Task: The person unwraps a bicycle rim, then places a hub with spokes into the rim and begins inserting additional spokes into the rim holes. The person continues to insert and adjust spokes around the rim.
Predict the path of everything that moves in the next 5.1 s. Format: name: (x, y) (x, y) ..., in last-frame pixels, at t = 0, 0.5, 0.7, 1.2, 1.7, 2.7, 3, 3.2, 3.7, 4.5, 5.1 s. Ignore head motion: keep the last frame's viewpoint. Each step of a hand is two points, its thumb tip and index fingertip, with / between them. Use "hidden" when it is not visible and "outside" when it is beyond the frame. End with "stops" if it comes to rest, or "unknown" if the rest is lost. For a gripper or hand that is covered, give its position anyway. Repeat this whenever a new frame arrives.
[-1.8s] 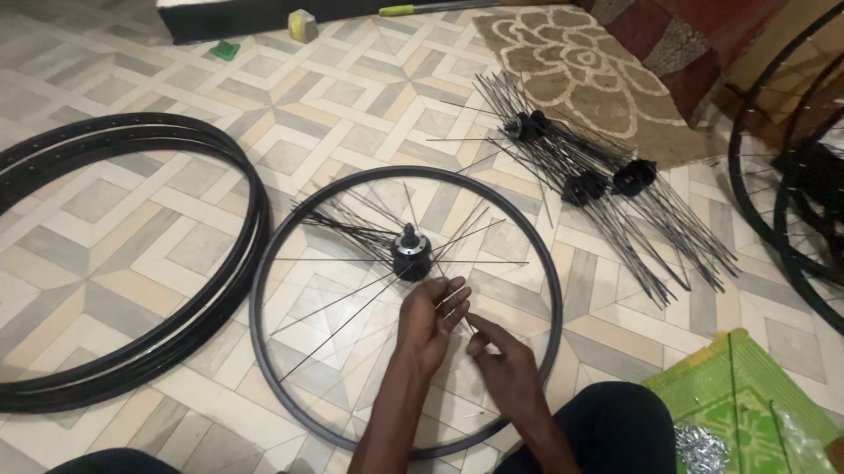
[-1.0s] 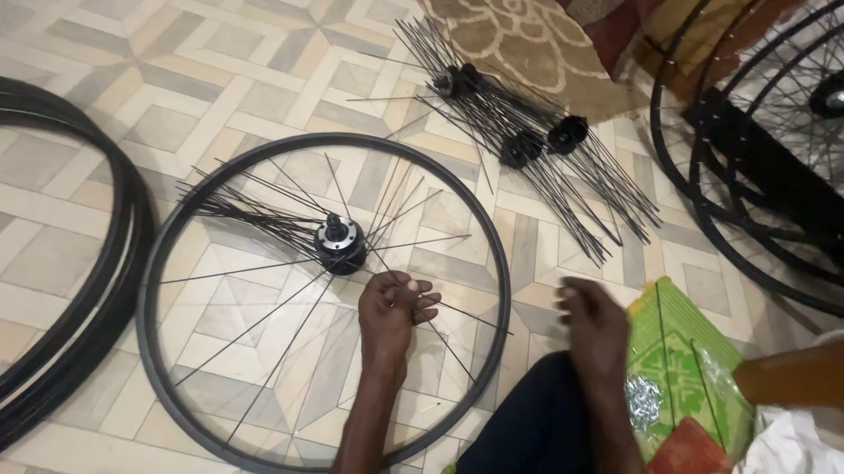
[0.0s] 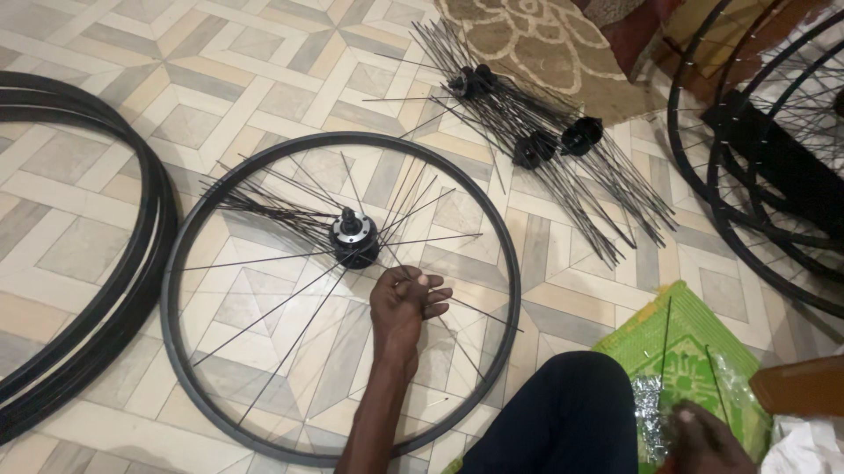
black bicycle rim: (342, 299) (342, 299) (342, 299) (362, 290) (355, 286) (331, 276) (331, 276) (330, 276) (328, 279) (357, 295) (358, 300)
black and silver hub with spokes: (353, 241) (351, 240) (353, 241) (353, 239) (356, 246) (363, 249) (362, 249) (362, 249) (363, 247) (356, 253) (371, 239)
left hand: (425, 276)/(420, 273) (424, 277)/(419, 276) (423, 277)/(418, 276) (423, 276)/(420, 276) (442, 278)/(429, 274) (450, 272)/(446, 274) (449, 273)/(444, 273) (450, 274)/(444, 274) (449, 271)/(445, 273) (482, 341)/(484, 342) (477, 339)/(481, 332)
right hand: (685, 408)/(683, 399) (602, 284)/(596, 298) (537, 273)/(536, 302) (533, 278)/(534, 289) (558, 289)/(568, 310) (569, 292)/(581, 310) (568, 292)/(582, 312) (568, 292)/(579, 312) (563, 291)/(582, 315) (541, 281)/(551, 311) (710, 357)/(702, 359)

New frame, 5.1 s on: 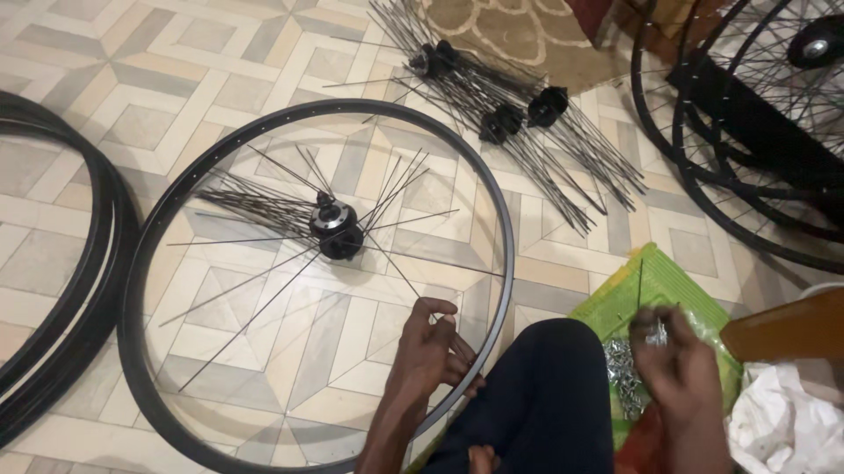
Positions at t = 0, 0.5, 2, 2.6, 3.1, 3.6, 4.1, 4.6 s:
black and silver hub with spokes: (335, 228) (335, 227) (333, 226) (333, 225) (334, 225) (334, 223) (343, 212) (344, 211)
handful of silver spoke nipples: hidden (626, 369) hidden hidden hidden hidden (525, 293) (529, 296)
left hand: (450, 319)/(455, 311) (447, 318)/(451, 310) (446, 315)/(450, 308) (445, 311)/(447, 306) (451, 314)/(448, 307) (453, 324)/(460, 325) (477, 282)/(479, 297) (487, 269)/(483, 283)
right hand: (682, 315)/(674, 317) (633, 362)/(628, 359) (512, 265)/(506, 269) (520, 260)/(507, 265) (516, 265)/(509, 265) (513, 267)/(508, 261) (528, 259)/(503, 258) (532, 263)/(518, 249)

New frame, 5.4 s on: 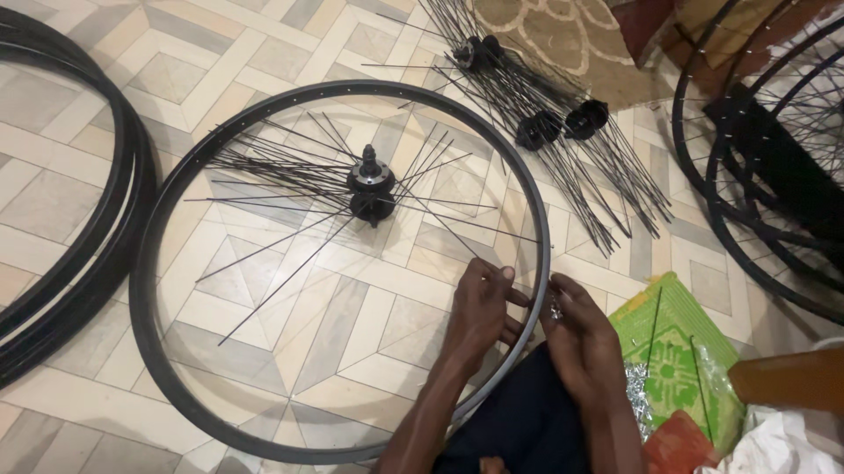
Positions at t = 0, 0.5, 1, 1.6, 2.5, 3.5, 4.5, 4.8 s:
handful of silver spoke nipples: (555, 312) (546, 336) hidden hidden (535, 343) (528, 331) hidden hidden
left hand: (510, 268)/(503, 281) (519, 268)/(514, 284) (512, 266)/(493, 268) (509, 268)/(493, 272) (509, 270)/(492, 271) (495, 258)/(491, 269) (332, 212)/(335, 197) (378, 232)/(366, 238)
right hand: (566, 294)/(553, 277) (567, 314)/(554, 310) (539, 314)/(540, 304) (533, 307)/(531, 295) (556, 293)/(520, 292) (548, 290)/(519, 288) (507, 304)/(518, 274) (510, 299)/(518, 271)

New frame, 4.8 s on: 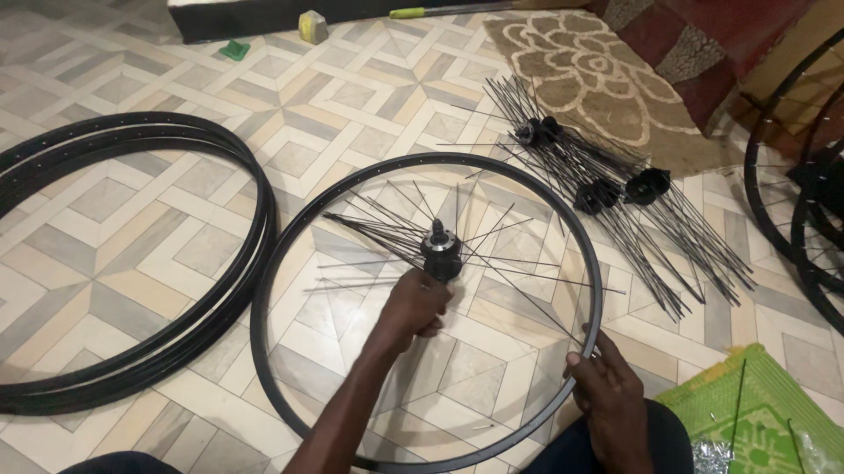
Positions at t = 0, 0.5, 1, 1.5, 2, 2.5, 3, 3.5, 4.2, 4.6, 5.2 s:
black bicycle rim: (426, 313) (427, 315) (424, 323) (425, 322) (415, 319) (414, 320) (416, 319) (411, 318) stops
handful of silver spoke nipples: hidden hidden hidden hidden hidden (623, 359) (639, 385) hidden hidden hidden hidden
left hand: (448, 287)/(438, 293) (460, 282)/(477, 286) (470, 303)/(461, 311) (419, 293)/(451, 298) (542, 359)/(547, 366) (569, 346)/(570, 352) (576, 335)/(566, 335) (586, 336)/(576, 339) (580, 341)/(569, 344) stops
right hand: (574, 359)/(583, 332) (576, 358)/(584, 331) (580, 360)/(586, 329) (581, 358)/(587, 328) (584, 345)/(590, 314) (657, 330)/(621, 319) (658, 360)/(650, 353) (624, 362)/(624, 357) (604, 350)/(598, 347) (610, 348)/(599, 343) (604, 349)/(599, 340)

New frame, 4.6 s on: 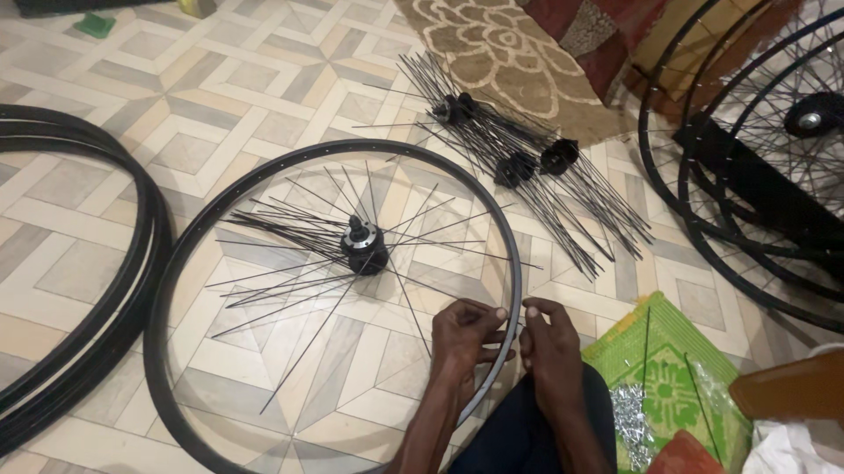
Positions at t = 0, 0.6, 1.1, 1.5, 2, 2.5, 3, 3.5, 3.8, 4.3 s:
handful of silver spoke nipples: hidden hidden hidden hidden (534, 337) (562, 329) (548, 339) (532, 350) (522, 356) hidden
left hand: (503, 311)/(495, 314) (502, 308)/(494, 314) (481, 292)/(491, 306) (452, 319)/(420, 301) (474, 332)/(471, 336) (498, 304)/(492, 309) stops
right hand: (532, 315)/(523, 311) (526, 317)/(522, 308) (539, 307)/(517, 313) (531, 304)/(511, 328) (555, 302)/(524, 310) (571, 320)/(571, 308) (536, 324)/(533, 328) (520, 332)/(520, 325) (522, 318)/(513, 318) (525, 316)/(513, 319)

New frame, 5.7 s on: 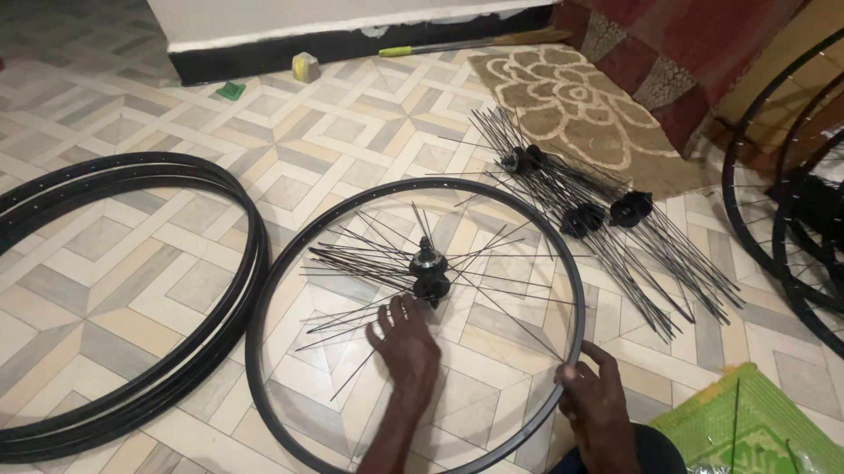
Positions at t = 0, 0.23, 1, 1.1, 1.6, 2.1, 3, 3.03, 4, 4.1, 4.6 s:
left hand: (419, 325)/(404, 292) (409, 322)/(405, 316) (501, 320)/(479, 315) (514, 315)/(478, 300) (470, 306)/(473, 305) (402, 277)/(404, 260) (382, 316)/(391, 310) (381, 314)/(390, 306) (429, 301)/(439, 308) (425, 309)/(429, 323) (468, 366)/(465, 340)

